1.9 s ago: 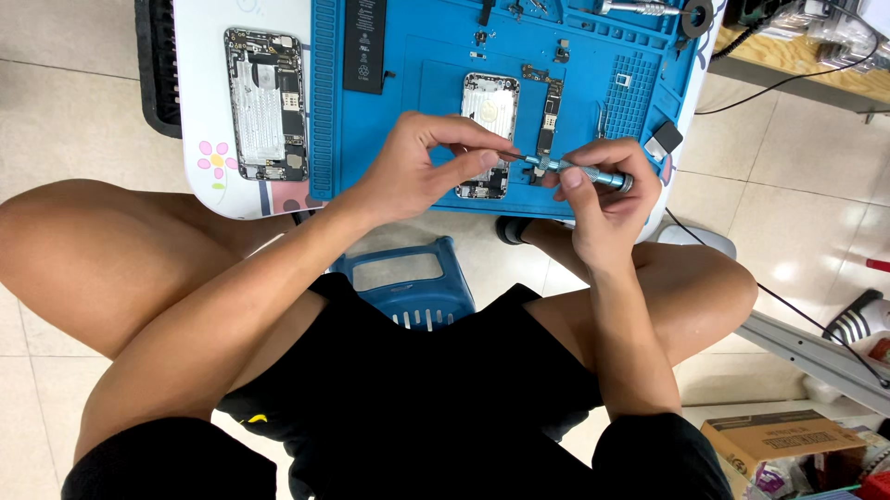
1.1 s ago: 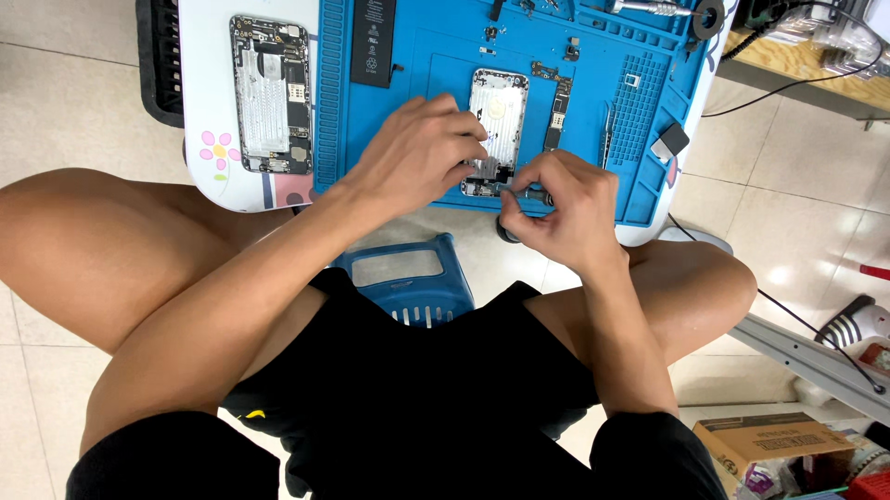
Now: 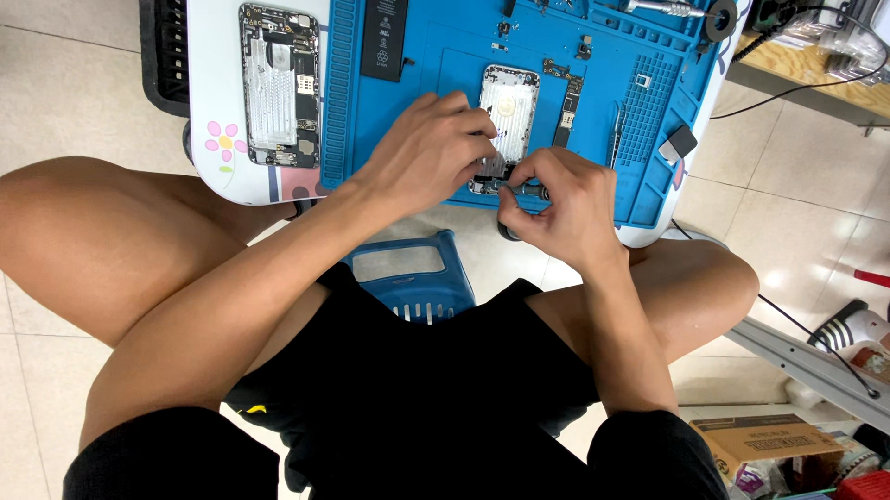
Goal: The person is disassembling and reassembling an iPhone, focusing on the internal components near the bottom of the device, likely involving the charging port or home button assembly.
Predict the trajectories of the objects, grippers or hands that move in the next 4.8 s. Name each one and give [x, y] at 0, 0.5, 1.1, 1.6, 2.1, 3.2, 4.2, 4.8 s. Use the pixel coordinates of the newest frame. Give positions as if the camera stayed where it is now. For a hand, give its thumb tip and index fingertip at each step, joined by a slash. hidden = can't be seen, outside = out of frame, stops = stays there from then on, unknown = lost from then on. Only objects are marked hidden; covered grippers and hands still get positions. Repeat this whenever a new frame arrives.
blue precision screwdriver: [528, 190] [519, 188] [509, 179] [498, 180] hidden [502, 181] [512, 180] hidden
left hand: [495, 163]/[478, 160] [480, 162]/[488, 152] [480, 157]/[488, 150] [479, 164]/[482, 154] [481, 160]/[490, 154] [480, 161]/[481, 151] [492, 198]/[479, 181] [506, 193]/[485, 187]
right hand: [501, 181]/[514, 186] [489, 189]/[510, 185] [496, 182]/[505, 174] [492, 189]/[502, 162] [473, 182]/[515, 183] [499, 189]/[502, 158] [482, 181]/[508, 175] [497, 176]/[534, 192]

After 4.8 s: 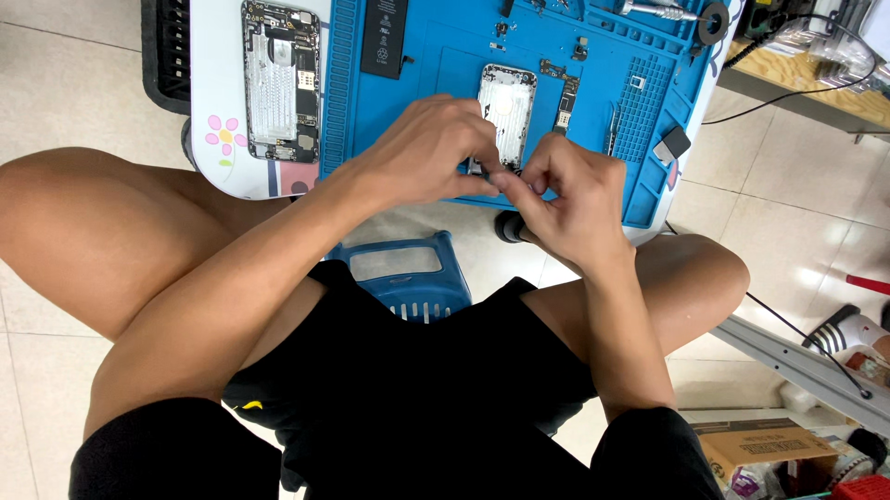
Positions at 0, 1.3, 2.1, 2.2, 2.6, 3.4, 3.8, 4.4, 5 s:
left hand: [503, 190]/[482, 183] [523, 188]/[545, 152] [512, 189]/[554, 144] [505, 189]/[557, 134] [472, 175]/[496, 153] [464, 173]/[477, 162] [472, 169]/[474, 170] [469, 175]/[474, 172] [466, 176]/[471, 173]
right hand: [495, 172]/[531, 187] [501, 169]/[518, 175] [503, 170]/[520, 176] [505, 170]/[520, 178] [490, 168]/[502, 163] [505, 160]/[524, 170] stops

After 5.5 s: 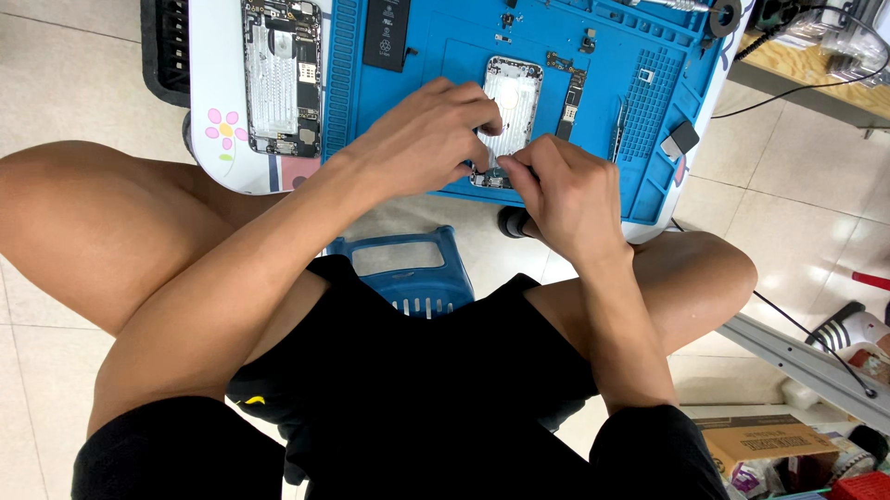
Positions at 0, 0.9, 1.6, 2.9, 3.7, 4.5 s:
blue precision screwdriver: hidden [502, 180] hidden hidden hidden [600, 145]
right hand: [504, 162]/[525, 170] [505, 185]/[519, 176] [481, 172]/[531, 184] [472, 190]/[511, 182] [484, 178]/[524, 191] [586, 138]/[587, 142]

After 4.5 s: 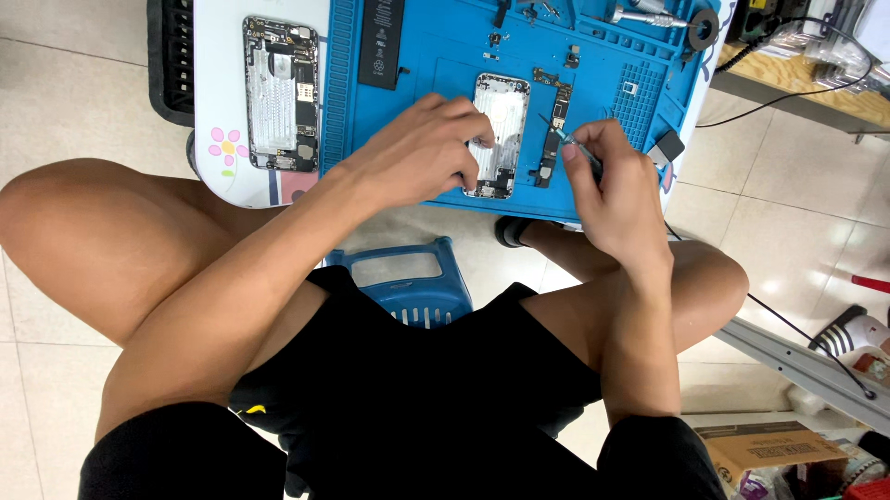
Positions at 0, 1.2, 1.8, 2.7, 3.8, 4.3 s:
blue precision screwdriver: [585, 154] [538, 133] [636, 98] [645, 141] hidden hidden
silver iPhone rear housing with handwriting: [498, 136] [498, 136] [500, 70] outside outside outside
curved metal tweezers: [606, 145] [606, 145] [606, 145] [606, 145] [649, 81] [632, 52]
left hand: [466, 185]/[466, 191] [464, 122]/[456, 117] [469, 75]/[487, 36] outside outside outside
right hand: [572, 148]/[574, 152] [530, 145]/[554, 169] [628, 104]/[617, 103] [634, 139]/[650, 145] [652, 93]/[647, 89] [622, 45]/[623, 41]

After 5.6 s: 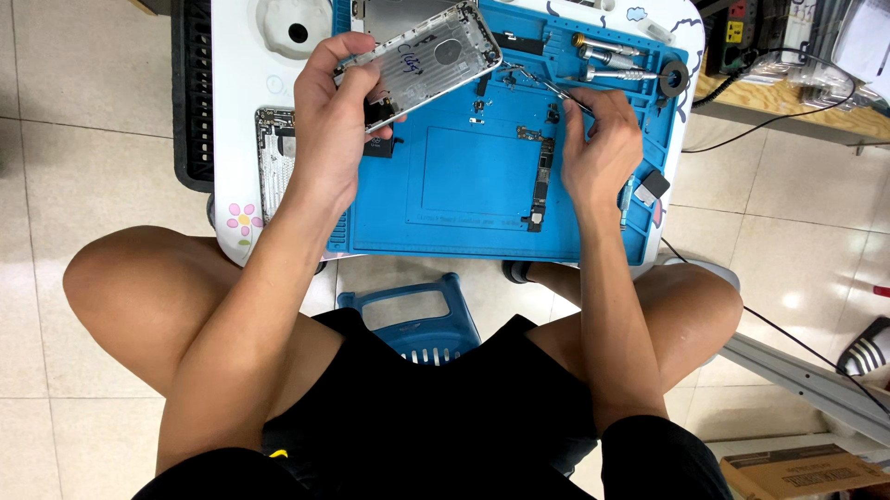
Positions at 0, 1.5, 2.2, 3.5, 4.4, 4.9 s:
silver iPhone rear housing with handwriting: [421, 67] [489, 194] [495, 177] [494, 181] [499, 192] [500, 195]
curved metal tweezers: [559, 92] [562, 178] [553, 167] [552, 169] [540, 174] [536, 173]
left hand: [372, 71]/[374, 48] [489, 176]/[499, 178] [484, 159]/[494, 155] [483, 167]/[495, 161] [481, 186]/[489, 158] [480, 172]/[500, 155]
right hand: [573, 98]/[570, 93] [543, 175]/[532, 174] [540, 161]/[540, 155] [541, 161]/[538, 159] [519, 169]/[520, 167] [524, 165]/[523, 166]

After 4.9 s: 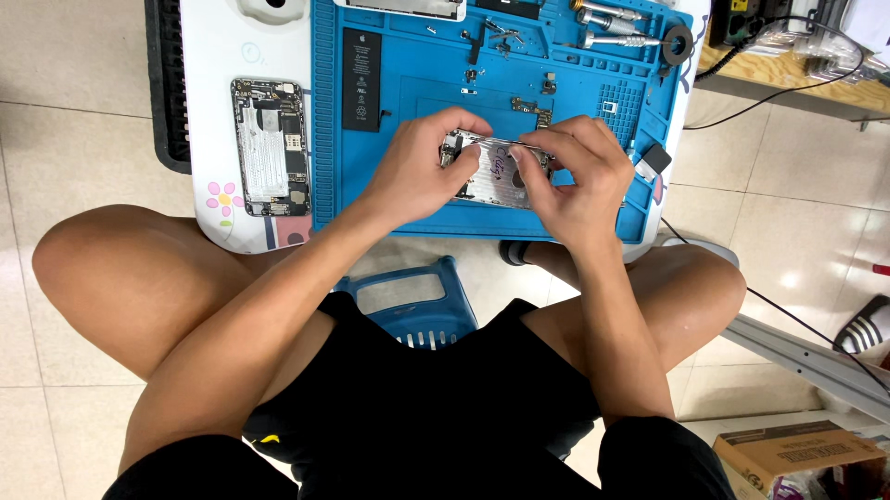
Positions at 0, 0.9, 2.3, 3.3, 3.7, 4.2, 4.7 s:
curved metal tweezers: [533, 147] [522, 146] [525, 152] [575, 134] [570, 132] [563, 132] [561, 133]
left hand: [473, 147]/[495, 128] [473, 141]/[498, 127] [470, 129]/[500, 116] [462, 139]/[483, 121] [457, 146]/[476, 140] [456, 151]/[470, 136] [455, 150]/[466, 135]
right hand: [519, 138]/[518, 139] [521, 142]/[519, 142] [521, 147]/[524, 145] [565, 127]/[568, 114] [562, 129]/[564, 118] [549, 129]/[552, 120] [546, 128]/[548, 120]

